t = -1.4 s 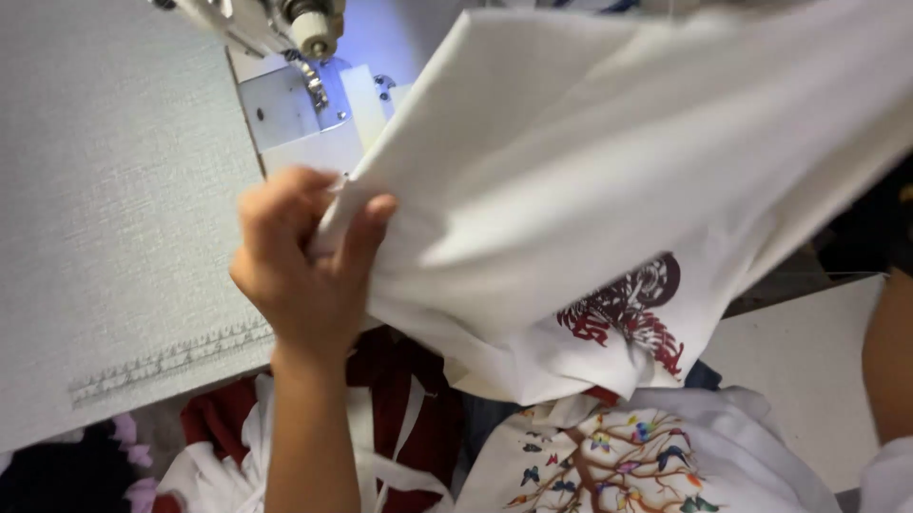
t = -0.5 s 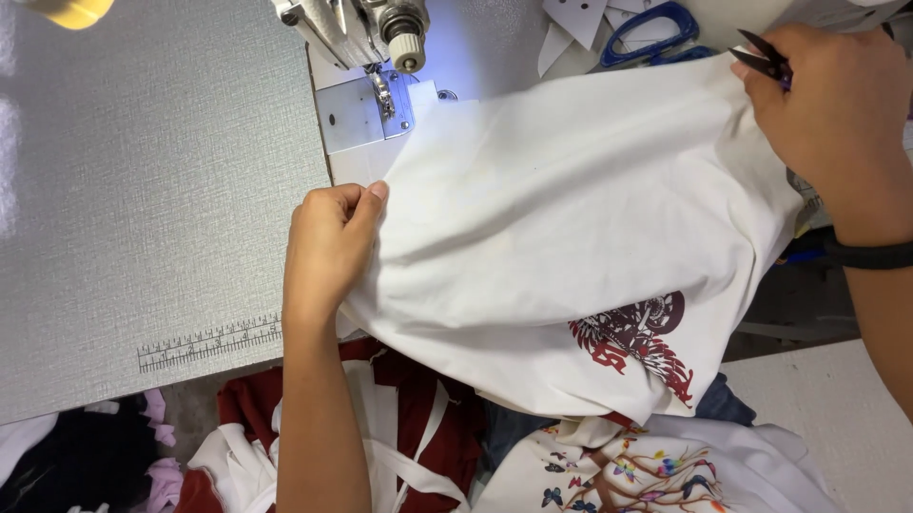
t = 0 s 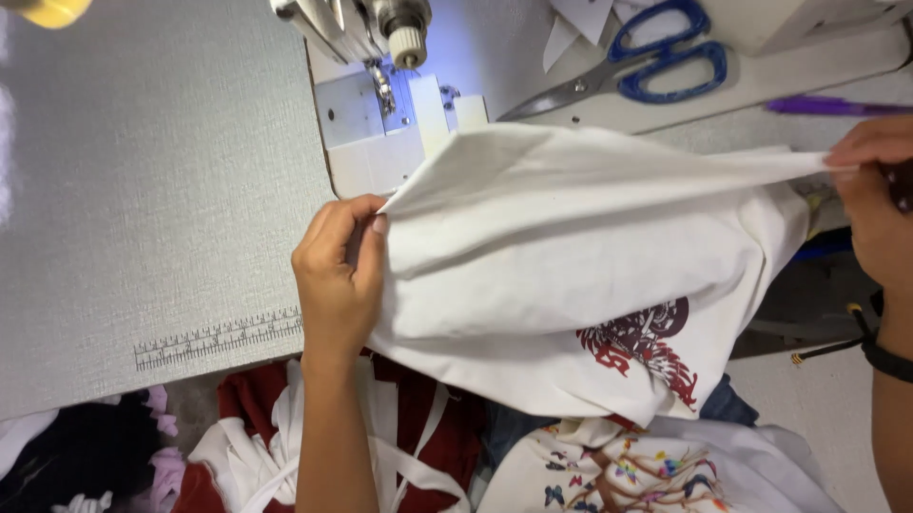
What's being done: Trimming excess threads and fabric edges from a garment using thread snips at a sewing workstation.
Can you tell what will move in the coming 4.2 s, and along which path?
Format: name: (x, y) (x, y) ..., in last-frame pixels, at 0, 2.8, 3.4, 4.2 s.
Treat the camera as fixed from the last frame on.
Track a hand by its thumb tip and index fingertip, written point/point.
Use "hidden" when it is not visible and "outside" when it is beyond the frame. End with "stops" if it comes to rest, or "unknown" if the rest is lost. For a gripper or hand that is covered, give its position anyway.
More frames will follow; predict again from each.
white garment with dark red print: (585, 264) (595, 306) (585, 303) (575, 309)
purple thread snips: (900, 185) (854, 459) (643, 423) (709, 299)
left hand: (375, 219)/(386, 209) (579, 201)/(513, 149) (559, 255)/(574, 211) (570, 298)/(526, 193)
right hand: (844, 145)/(829, 158) (764, 497)/(781, 497) (631, 460)/(587, 417) (661, 312)/(654, 276)

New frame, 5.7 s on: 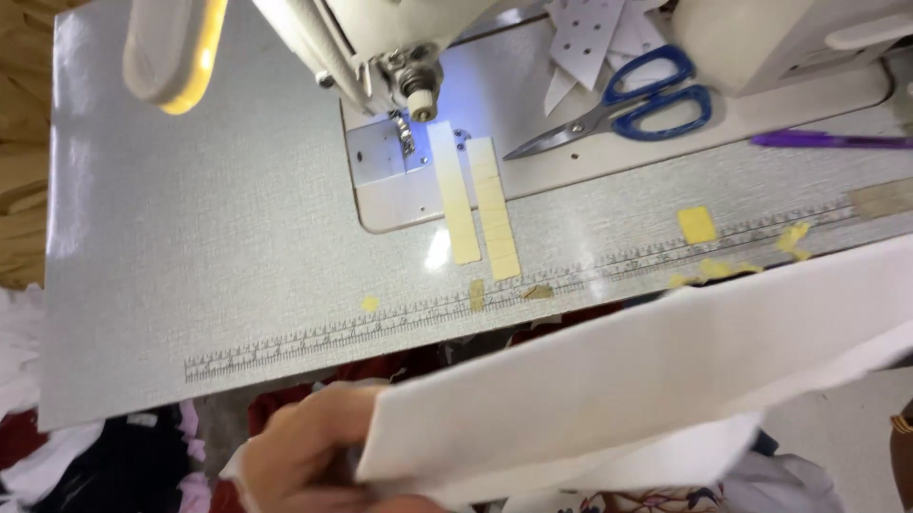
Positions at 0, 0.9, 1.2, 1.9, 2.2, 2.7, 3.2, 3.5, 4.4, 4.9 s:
white garment with dark red print: (628, 392) (569, 276) (575, 281) (575, 285) (574, 282) (584, 306) (590, 309) (594, 314) (590, 323) (594, 314)
purple thread snips: hidden (688, 360) (683, 331) (737, 317) (711, 306) (690, 318) (693, 318) (700, 323) (607, 253) (665, 204)
left hand: (424, 502)/(434, 431) (448, 247)/(459, 257) (435, 244)/(458, 247) (449, 258)/(459, 245) (449, 260)/(437, 217) (633, 198)/(626, 173) (628, 190)/(613, 185) (647, 207)/(618, 187) (543, 164)/(568, 159) (567, 226)/(537, 158)
right hand: (739, 210)/(727, 192) (674, 373)/(647, 330) (665, 347)/(657, 325) (702, 335)/(685, 300) (683, 321)/(664, 264) (677, 338)/(657, 266) (677, 340)/(658, 270) (684, 342)/(662, 272) (601, 271)/(584, 242) (596, 246)/(588, 181)

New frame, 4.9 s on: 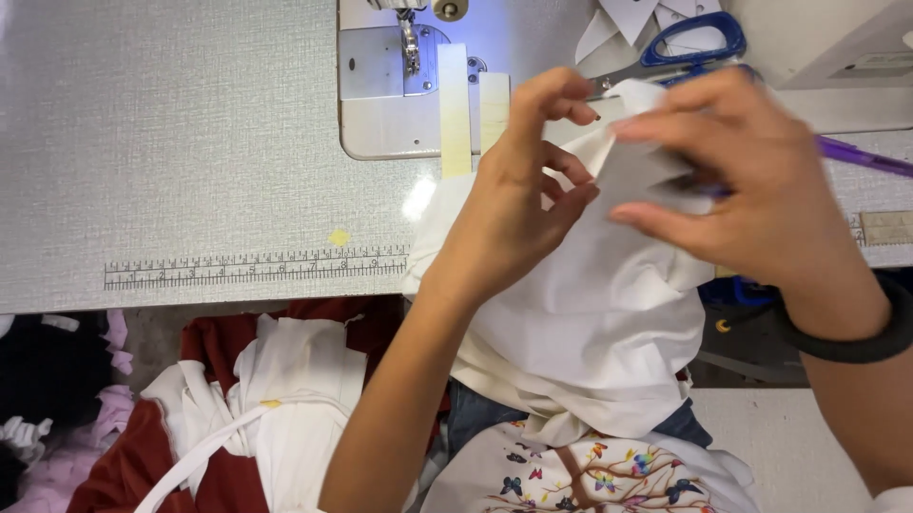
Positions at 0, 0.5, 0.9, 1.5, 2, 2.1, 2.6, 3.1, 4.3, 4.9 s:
white garment with dark red print: (592, 292) (565, 351) (534, 354) (583, 323) (609, 272) (609, 271) (610, 273) (610, 278) (620, 283) (626, 285)
purple thread snips: (699, 185) (641, 253) (693, 318) (730, 302) (702, 324) (701, 321) (705, 319) (719, 334) (725, 326) (730, 324)
left hand: (583, 190)/(576, 98) (482, 352)/(453, 320) (434, 315)/(478, 285) (627, 311)/(615, 301) (668, 279)/(646, 292) (671, 277)/(651, 287) (676, 279)/(645, 315) (676, 289)/(640, 332) (685, 301)/(652, 338) (693, 305)/(669, 338)
right hand: (608, 219)/(620, 142) (580, 280)/(578, 276) (614, 294)/(619, 296) (662, 293)/(656, 308) (732, 329)/(686, 306) (732, 328)/(688, 308) (738, 322)/(692, 310) (741, 324)/(689, 320) (748, 318)/(711, 325) (747, 310)/(719, 315)

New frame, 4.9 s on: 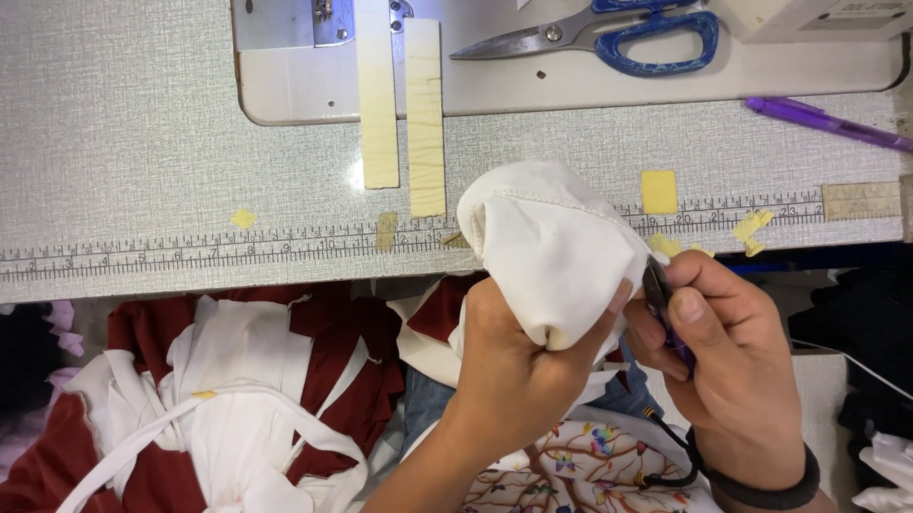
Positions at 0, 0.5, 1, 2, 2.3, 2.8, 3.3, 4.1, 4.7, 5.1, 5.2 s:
white garment with dark red print: (549, 271) (544, 261) (569, 275) (576, 271) (583, 264) (582, 274) (614, 286) (591, 277) (578, 270) (584, 269) (586, 269)
purple thread snips: (666, 311) (660, 316) (748, 289) (683, 307) (693, 297) (691, 301) (857, 268) (752, 365) (687, 306) stops
left hand: (619, 295)/(594, 332) (624, 286)/(595, 324) (627, 294)/(607, 312) (652, 287)/(624, 320) (658, 291)/(648, 293) (653, 291)/(638, 306) (595, 313)/(577, 343) (636, 270)/(597, 317) (643, 282)/(614, 316) (651, 290)/(647, 297) (653, 291)/(647, 302)
right hand: (684, 296)/(658, 299) (679, 307)/(646, 299) (667, 264)/(666, 275) (700, 325)/(690, 293) (708, 314)/(701, 290) (696, 311)/(694, 302) (757, 237)/(760, 242) (753, 385)/(729, 303) (709, 318)/(681, 288) (703, 300)/(686, 296) (709, 308)/(669, 299)

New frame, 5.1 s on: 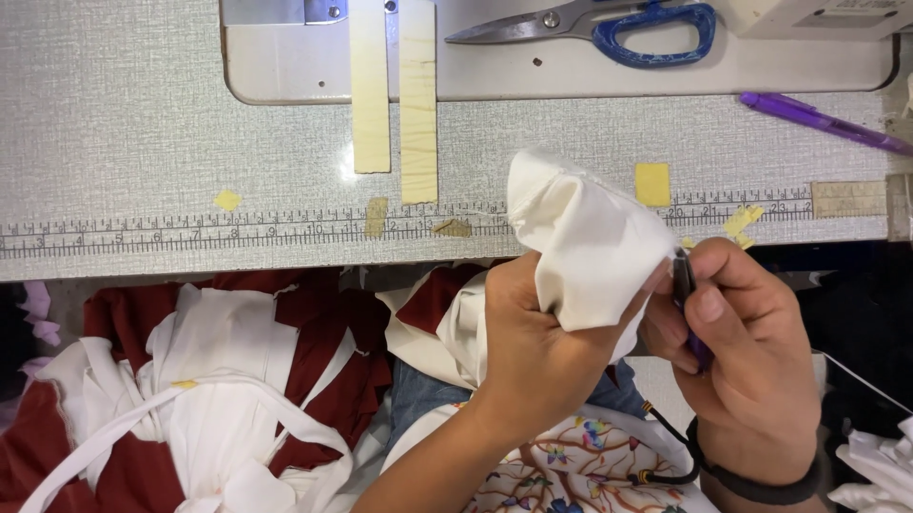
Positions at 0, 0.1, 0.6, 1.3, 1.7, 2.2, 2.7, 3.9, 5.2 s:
white garment with dark red print: (585, 256) (587, 257) (600, 274) (603, 260) (609, 268) (607, 247) (609, 258) (594, 261) (604, 259)
purple thread snips: (689, 302) (689, 300) (818, 292) (815, 288) (775, 250) (688, 322) (714, 327) (678, 320) (694, 313)
left hand: (653, 279)/(648, 286) (655, 279)/(648, 291) (653, 285)/(622, 315) (684, 310)/(645, 254) (655, 252)/(617, 284) (666, 257)/(625, 293) (672, 268)/(630, 298) (639, 240)/(628, 271) (654, 253)/(647, 278)
right hand: (702, 291)/(684, 287) (708, 298)/(668, 291) (713, 300)/(719, 249) (727, 273)/(717, 280) (780, 299)/(775, 225) (715, 329)/(687, 285) (745, 340)/(703, 304) (712, 348)/(682, 291) (713, 309)/(676, 279)

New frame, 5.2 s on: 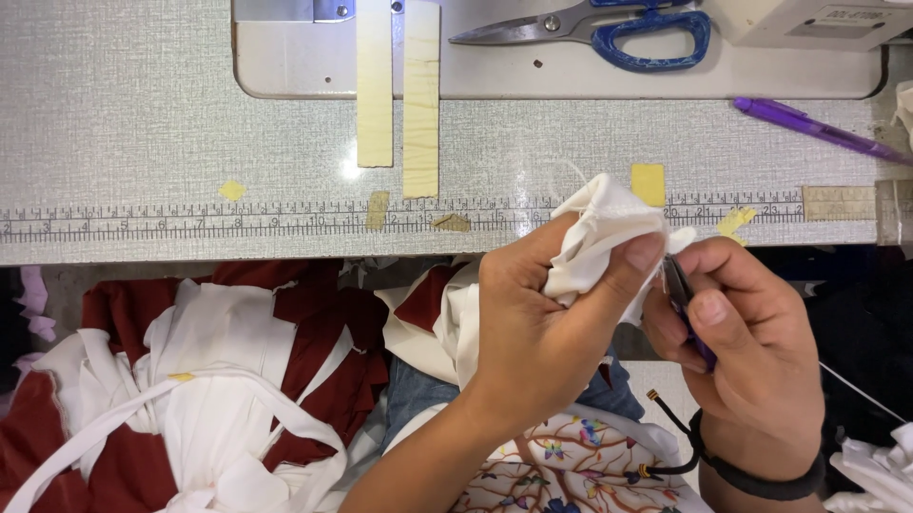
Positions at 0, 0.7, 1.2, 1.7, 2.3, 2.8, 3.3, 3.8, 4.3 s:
white garment with dark red print: (599, 249) (584, 253) (575, 255) (579, 290) (562, 290) (576, 291) (587, 295) (605, 290) (619, 312)
purple thread snips: (686, 306) (680, 244) (675, 204) (713, 250) (641, 303) (647, 297) (727, 267) (733, 224) (738, 224)
right hand: (704, 301)/(669, 275) (580, 137)/(602, 120) (621, 202)/(623, 215) (703, 281)/(684, 201) (670, 287)/(621, 268) (666, 288)/(634, 263) (656, 264)/(674, 235) (666, 224)/(670, 230) (665, 230)/(661, 258)

